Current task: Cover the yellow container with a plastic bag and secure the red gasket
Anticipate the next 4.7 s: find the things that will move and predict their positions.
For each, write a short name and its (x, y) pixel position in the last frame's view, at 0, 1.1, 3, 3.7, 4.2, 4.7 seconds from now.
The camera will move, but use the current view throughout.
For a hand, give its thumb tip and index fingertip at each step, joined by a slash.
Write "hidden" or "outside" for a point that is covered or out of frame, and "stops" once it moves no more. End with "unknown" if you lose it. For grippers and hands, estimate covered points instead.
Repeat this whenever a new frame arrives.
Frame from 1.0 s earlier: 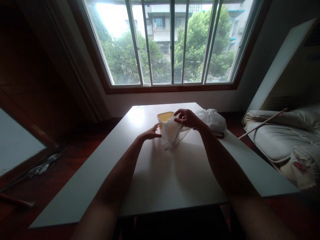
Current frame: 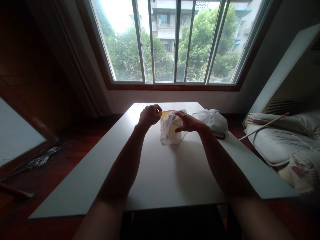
left hand: (163, 112)/(162, 113) (153, 117)/(158, 120) (158, 123)/(156, 122) (167, 137)/(166, 118) (155, 128)/(156, 117) (167, 119)/(164, 112)
right hand: (175, 132)/(171, 115) (189, 115)/(189, 115) (186, 119)/(184, 117) (181, 134)/(175, 124) (191, 121)/(189, 114) (183, 121)/(183, 122)

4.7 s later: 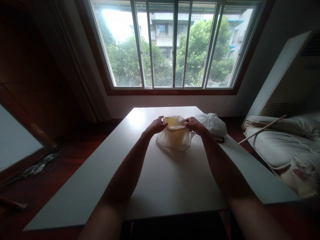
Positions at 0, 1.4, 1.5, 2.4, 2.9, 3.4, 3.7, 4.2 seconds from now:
yellow plastic container: (174, 131) (177, 136) (177, 136) (184, 136) (183, 136) (182, 136) (182, 137) (179, 134)
translucent white plastic bag: (174, 136) (176, 145) (176, 146) (179, 148) (180, 148) (180, 149) (180, 150) (179, 145)
left hand: (167, 123)/(163, 117) (167, 124)/(169, 124) (168, 124)/(170, 123) (175, 128)/(179, 127) (173, 126)/(176, 127) (171, 126)/(175, 126) (173, 127)/(177, 126) (167, 125)/(170, 126)

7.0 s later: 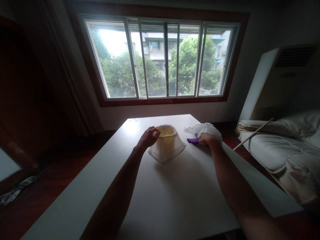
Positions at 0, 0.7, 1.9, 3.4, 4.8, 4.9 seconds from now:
red gasket ring: (205, 141) (198, 140) (161, 124) (165, 131) (161, 130) (160, 129)
left hand: (159, 132)/(159, 132) (157, 133)/(160, 135) (155, 124)/(154, 120) (165, 139)/(160, 138) (158, 133)/(153, 132) (155, 132)/(151, 131)
right hand: (200, 142)/(199, 141) (198, 129)/(195, 128) (174, 122)/(173, 122) (172, 138)/(175, 137) (174, 130)/(172, 127) (175, 129)/(173, 125)

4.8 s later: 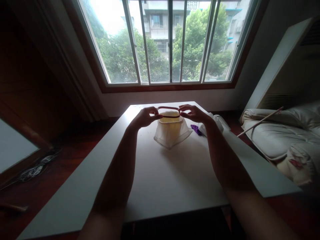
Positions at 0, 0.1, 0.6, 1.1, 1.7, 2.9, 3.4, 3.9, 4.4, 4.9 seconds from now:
red gasket ring: (169, 112) (168, 111) (170, 112) (170, 115) (171, 116) (171, 118) (173, 121) stops
left hand: (163, 117)/(158, 117) (161, 116)/(156, 116) (159, 112)/(158, 111) (165, 122)/(162, 121) (166, 124)/(161, 122) (171, 119)/(169, 116) (175, 121)/(173, 117) (175, 121)/(172, 117) (167, 119)/(164, 114) (164, 121)/(164, 122)
right hand: (180, 115)/(178, 112) (181, 114)/(178, 110) (181, 115)/(181, 114) (178, 121)/(179, 119) (177, 115)/(176, 113) (179, 117)/(174, 115) (174, 116)/(170, 114) (174, 118)/(170, 114) (182, 116)/(182, 113) (183, 117)/(181, 117)

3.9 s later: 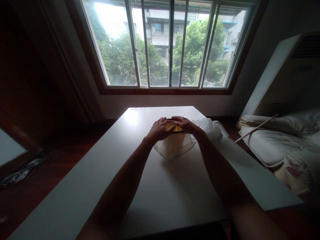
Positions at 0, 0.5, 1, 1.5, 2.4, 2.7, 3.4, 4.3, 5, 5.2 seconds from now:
translucent white plastic bag: (174, 145) (174, 145) (174, 145) (174, 145) (174, 145) (174, 145) (174, 145) (181, 146) stops
left hand: (175, 126)/(172, 122) (167, 123)/(164, 118) (163, 126)/(163, 126) (163, 125)/(164, 126) (163, 124)/(163, 125) (163, 123)/(163, 124) (162, 124)/(164, 125) (163, 127)/(168, 119) (163, 128)/(168, 125) (163, 128)/(168, 124)
right hand: (174, 122)/(170, 118) (182, 121)/(182, 117) (183, 122)/(181, 122) (183, 122)/(180, 121) (182, 121)/(181, 121) (182, 121)/(181, 121) (183, 121)/(181, 122) (182, 123)/(179, 121) stops

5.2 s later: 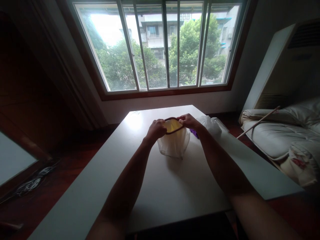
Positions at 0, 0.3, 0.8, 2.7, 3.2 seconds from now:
left hand: (163, 128)/(167, 124) (162, 128)/(168, 121) (176, 126)/(171, 121) unknown

